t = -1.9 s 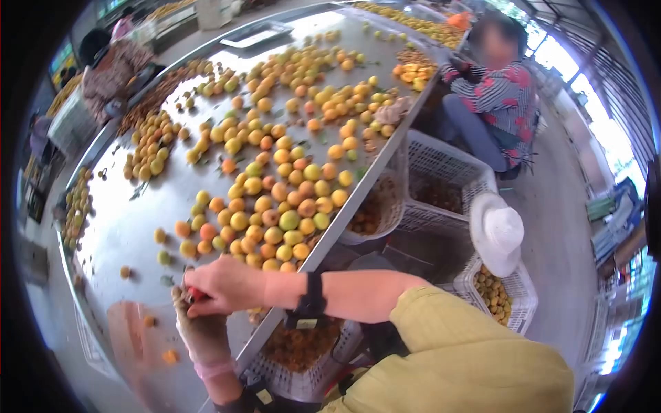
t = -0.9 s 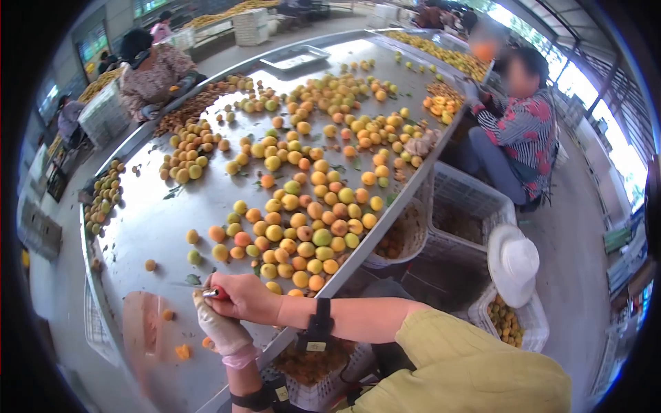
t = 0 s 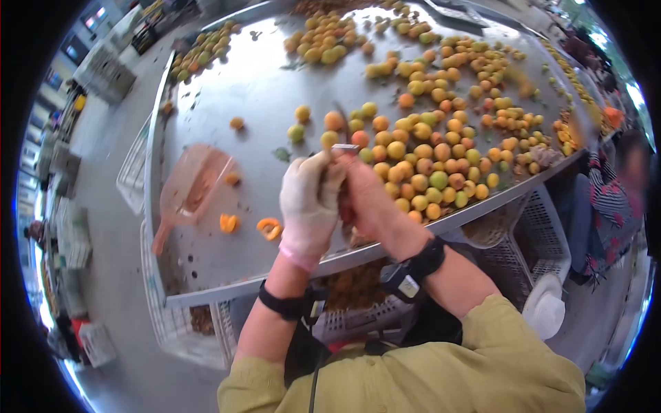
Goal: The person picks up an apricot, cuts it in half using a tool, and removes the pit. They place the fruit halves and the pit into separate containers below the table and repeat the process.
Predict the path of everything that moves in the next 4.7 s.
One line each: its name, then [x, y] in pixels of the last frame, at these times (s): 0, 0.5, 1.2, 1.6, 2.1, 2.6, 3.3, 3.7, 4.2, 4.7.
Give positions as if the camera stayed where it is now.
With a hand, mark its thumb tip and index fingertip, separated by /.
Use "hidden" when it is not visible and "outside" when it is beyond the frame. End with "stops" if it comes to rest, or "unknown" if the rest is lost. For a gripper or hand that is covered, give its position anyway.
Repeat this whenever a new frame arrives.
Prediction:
red-handled curved pitting knife: [346, 151] [348, 151] [411, 128] [423, 128] [413, 133] [411, 140] [404, 142] [409, 117] [363, 195] [359, 166]
orange apricot: [314, 171] [322, 173] [342, 188] [357, 180] [359, 184] [359, 185] [349, 181] [341, 202] hidden hidden
yellow-green apricot: hidden hidden [368, 203] [368, 203] [368, 203] [368, 203] [368, 203] [368, 203] [352, 188] [334, 172]
left hand: [335, 169]/[328, 161] [292, 152]/[329, 152] [334, 165]/[347, 167] [370, 180]/[368, 168] [377, 189]/[369, 172] [376, 190]/[367, 168] [362, 180]/[362, 166] [342, 173]/[358, 180] [380, 291]/[384, 270] [323, 164]/[348, 169]
right hand: [338, 151]/[331, 166] [337, 151]/[335, 167] [416, 103]/[398, 132] [422, 107]/[401, 140] [401, 122]/[390, 143] [419, 113]/[404, 136] [406, 124]/[393, 142] [395, 116]/[395, 127] [362, 210]/[366, 199] [342, 182]/[356, 157]

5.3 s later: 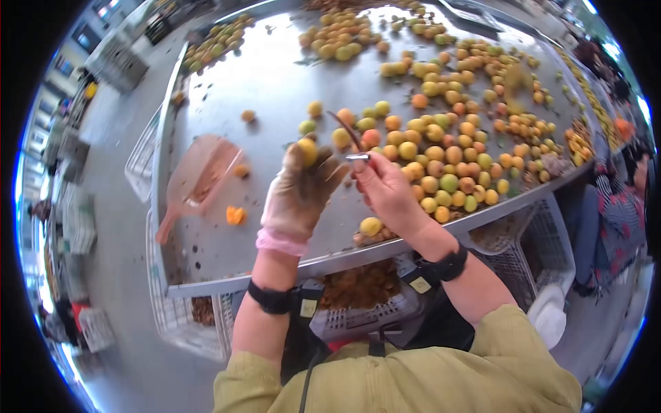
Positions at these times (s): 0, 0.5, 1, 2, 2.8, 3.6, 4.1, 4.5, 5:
red-handled curved pitting knife: [360, 160] [334, 178] [343, 177] [356, 174] [356, 171] [355, 172] [338, 189] [365, 149] [356, 153]
yellow-green apricot: [306, 152] [308, 152] [326, 158] [322, 164] [322, 156] [318, 155] [297, 150] [343, 159] [343, 172]
left hand: [288, 150]/[312, 141] [290, 149]/[322, 135] [312, 154]/[337, 142] [320, 164]/[325, 149] [316, 155]/[323, 146] [318, 153]/[328, 147] [289, 152]/[314, 144] [327, 156]/[340, 148] [327, 161]/[332, 159]
right hand: [355, 164]/[356, 178] [327, 181]/[332, 199] [333, 179]/[332, 196] [344, 185]/[356, 197] [346, 180]/[356, 195] [343, 183]/[352, 191] [330, 193]/[342, 195] [355, 151]/[353, 158] [345, 157]/[350, 171]

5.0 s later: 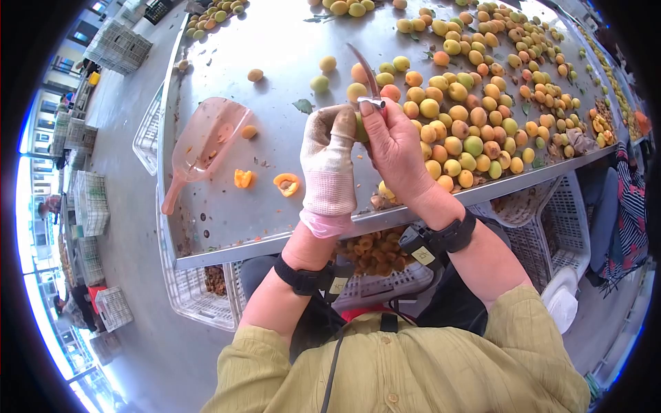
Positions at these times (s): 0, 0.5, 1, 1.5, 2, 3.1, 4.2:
red-handled curved pitting knife: [375, 104] [357, 118] [352, 121] [342, 126] [342, 116] [345, 122] [416, 83]
yellow-green apricot: [359, 126] hidden hidden hidden [324, 140] [323, 141] [341, 143]
left hand: [341, 112]/[347, 111] [323, 111]/[331, 115] [334, 114]/[334, 133] [297, 112]/[318, 120] [289, 112]/[315, 118] [278, 104]/[302, 129] [317, 117]/[351, 127]
right hand: [362, 108]/[368, 126] [340, 123]/[357, 131] [342, 119]/[335, 144] [325, 134]/[343, 136] [324, 119]/[340, 131] [344, 110]/[347, 148] [387, 89]/[390, 112]

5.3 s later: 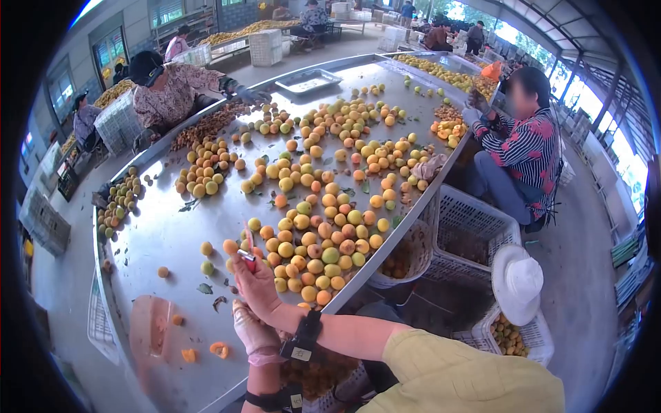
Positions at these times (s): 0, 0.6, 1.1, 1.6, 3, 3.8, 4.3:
red-handled curved pitting knife: [248, 258] [251, 259] [245, 260] [242, 248] [239, 273] [288, 306] [260, 275]
yellow-green apricot: hidden hidden [257, 319] [236, 315] [220, 310] hidden hidden
yellow-orange apricot: [285, 318] [285, 318] [285, 318] [285, 318] [285, 318] [267, 306] [256, 298]
left hand: [236, 298]/[249, 291] [241, 298]/[255, 294] [245, 302]/[254, 296] [223, 297]/[232, 299] [203, 301]/[212, 295] [265, 344]/[287, 344] [244, 293]/[255, 283]
right hand: [233, 255]/[237, 269] [240, 252]/[245, 273] [233, 254]/[245, 283] [228, 255]/[238, 269] [232, 277]/[230, 286] [302, 313]/[294, 302] [247, 288]/[257, 287]

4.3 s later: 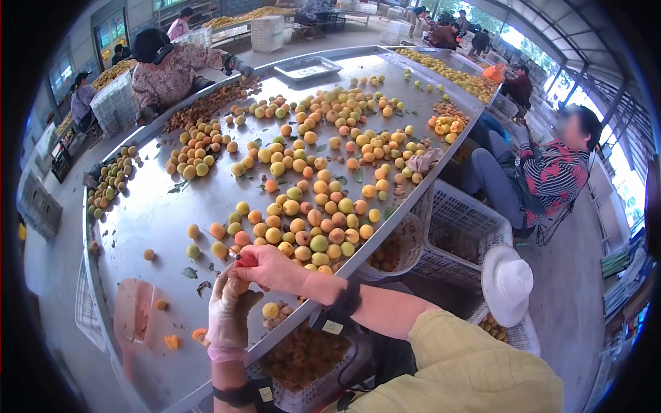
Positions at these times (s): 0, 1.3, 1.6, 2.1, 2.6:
red-handled curved pitting knife: [245, 260] [231, 270] [233, 272] [225, 286] [223, 270]
yellow-orange apricot: [240, 284] [197, 271] [199, 273] [196, 274] [184, 276]
left hand: [227, 278]/[240, 268] [197, 276]/[191, 262] [202, 278]/[190, 264] [193, 280]/[202, 269] [177, 283]/[184, 272]
right hand: [231, 273]/[241, 272] [224, 280]/[244, 281] [225, 284]/[243, 284] [218, 295]/[232, 296] [214, 283]/[221, 281]

